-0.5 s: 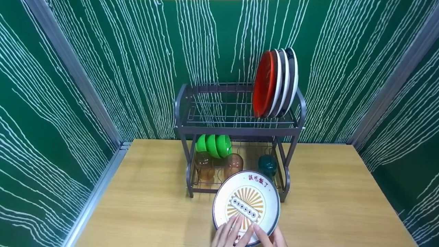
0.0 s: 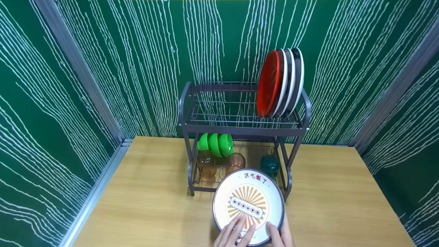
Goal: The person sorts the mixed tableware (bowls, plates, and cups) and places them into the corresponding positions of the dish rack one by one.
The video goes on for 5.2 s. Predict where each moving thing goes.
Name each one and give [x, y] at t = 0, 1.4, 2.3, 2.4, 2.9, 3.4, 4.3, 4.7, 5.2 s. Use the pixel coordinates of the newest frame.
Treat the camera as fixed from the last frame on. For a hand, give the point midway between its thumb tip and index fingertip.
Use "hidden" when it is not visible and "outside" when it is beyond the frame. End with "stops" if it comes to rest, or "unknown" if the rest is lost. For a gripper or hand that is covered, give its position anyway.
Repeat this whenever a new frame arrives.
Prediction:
white plate with yellow sunburst pattern and blue rim: [248, 207] [275, 196] [286, 173] [288, 170] [293, 158] [295, 143] [306, 103] [294, 88] [277, 81]
left hand: [266, 236] [214, 186] [197, 160] [198, 159] [202, 153] stops
right hand: [285, 213] [314, 204] [324, 184] [325, 181] [330, 170] [333, 157] [340, 121] [324, 105] [301, 92]

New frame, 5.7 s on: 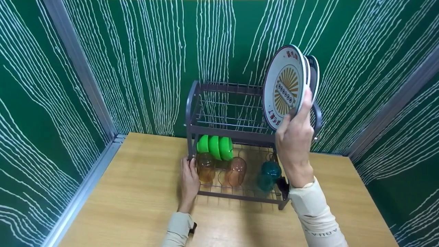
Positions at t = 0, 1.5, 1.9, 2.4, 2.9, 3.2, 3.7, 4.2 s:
white plate with yellow sunburst pattern and blue rim: [285, 89] [270, 88] stops
right hand: [307, 99] [285, 84] [287, 76] [290, 72] [286, 75] [287, 80] [292, 94] unknown

